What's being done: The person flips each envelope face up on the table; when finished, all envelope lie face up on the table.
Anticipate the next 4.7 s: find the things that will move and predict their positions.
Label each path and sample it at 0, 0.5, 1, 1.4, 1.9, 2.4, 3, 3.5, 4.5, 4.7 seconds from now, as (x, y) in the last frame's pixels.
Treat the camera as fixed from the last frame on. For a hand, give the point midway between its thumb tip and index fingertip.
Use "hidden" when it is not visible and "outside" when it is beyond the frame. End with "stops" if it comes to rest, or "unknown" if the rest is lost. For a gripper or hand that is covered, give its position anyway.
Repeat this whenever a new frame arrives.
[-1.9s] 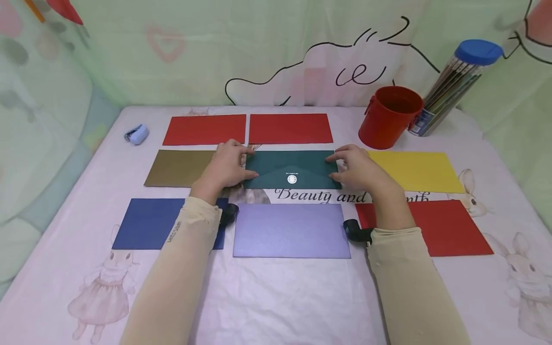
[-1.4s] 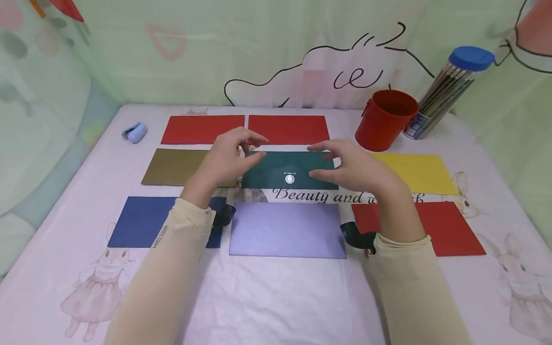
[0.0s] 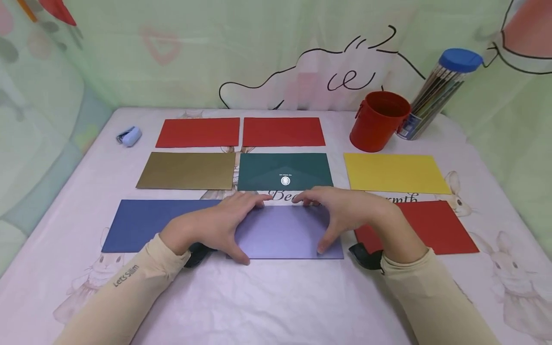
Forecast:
lavender envelope: (285, 232) (285, 231) (285, 222) (284, 201) (287, 214) (288, 218) (288, 223) stops
left hand: (274, 229) (273, 222) (274, 218) (267, 190) (272, 198) (271, 208) (269, 213) stops
right hand: (317, 226) (313, 230) (318, 212) (327, 178) (323, 190) (325, 205) (323, 209) stops

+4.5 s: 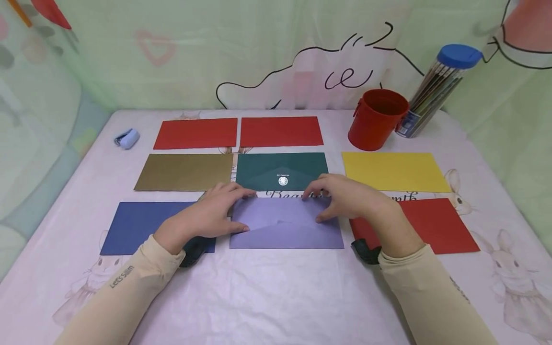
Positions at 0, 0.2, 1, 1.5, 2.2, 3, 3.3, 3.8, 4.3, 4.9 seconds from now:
dark blue envelope: (152, 225) (152, 225) (152, 225) (162, 229) (165, 229) (159, 224) (157, 212) (155, 215) (163, 215) (168, 223)
left hand: (265, 211) (264, 211) (161, 222) (158, 225) (159, 226) (148, 222) (131, 198) (123, 194) (138, 200) (155, 215)
right hand: (322, 211) (323, 211) (282, 207) (220, 230) (214, 237) (201, 233) (200, 206) (207, 195) (217, 200) (223, 208)

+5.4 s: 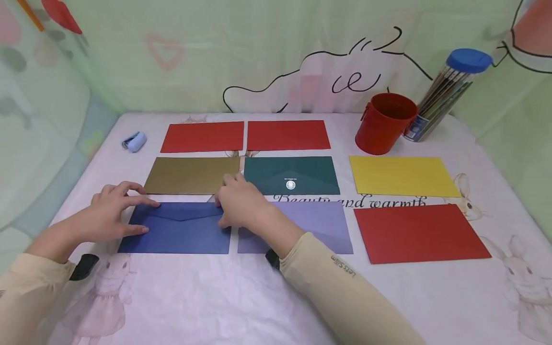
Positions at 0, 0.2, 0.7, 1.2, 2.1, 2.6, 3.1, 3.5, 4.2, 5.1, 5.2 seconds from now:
dark blue envelope: (176, 227) (211, 228) stops
gold-brown envelope: (193, 175) (193, 175) (192, 176) (192, 176) (188, 160) (191, 164) (194, 170) (195, 175) (221, 179) stops
left hand: (167, 218) (170, 199) (179, 176) (182, 179) (161, 145) (171, 149) (182, 167) (184, 172) (211, 148) (276, 138) (277, 139)
right hand: (233, 217) (232, 210) (230, 180) (228, 180) (220, 148) (228, 151) (234, 166) (235, 171) (258, 154) (317, 138) (318, 139)

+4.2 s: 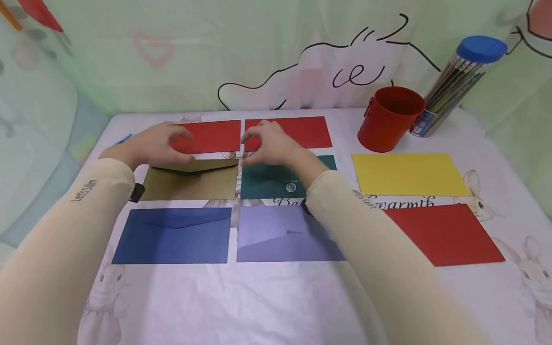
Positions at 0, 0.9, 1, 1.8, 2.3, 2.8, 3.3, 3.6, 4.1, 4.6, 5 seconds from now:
left hand: (206, 150) (274, 137) (276, 138) (279, 128) (274, 110) (273, 112) (275, 124) (274, 126) (275, 131) (274, 134) (267, 123)
right hand: (256, 155) (318, 136) (319, 137) (318, 134) (322, 112) (328, 111) (327, 118) (326, 122) (324, 128) (322, 131) (316, 130)

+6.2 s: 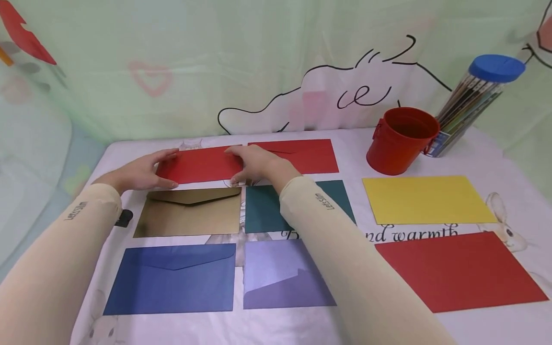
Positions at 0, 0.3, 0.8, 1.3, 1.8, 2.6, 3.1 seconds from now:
small red envelope: (199, 165) (198, 165) (198, 165) (195, 150) (195, 150) (201, 160) (203, 164)
left hand: (192, 169) (192, 169) (193, 169) (178, 138) (178, 133) (199, 156) (215, 151)
right hand: (241, 169) (239, 168) (239, 167) (238, 137) (239, 139) (243, 157) (245, 160)

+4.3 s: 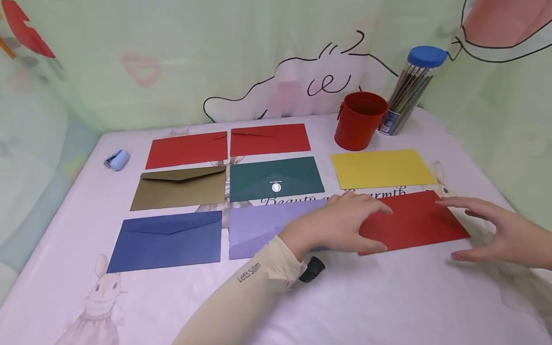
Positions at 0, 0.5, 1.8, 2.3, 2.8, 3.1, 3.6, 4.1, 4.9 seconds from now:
left hand: (400, 233) (387, 233) (403, 219) (392, 207) (376, 220) (373, 223) (376, 214) (382, 175) (363, 173)
right hand: (454, 230) (444, 226) (462, 213) (460, 197) (446, 209) (439, 213) (435, 210) (422, 171) (420, 176)

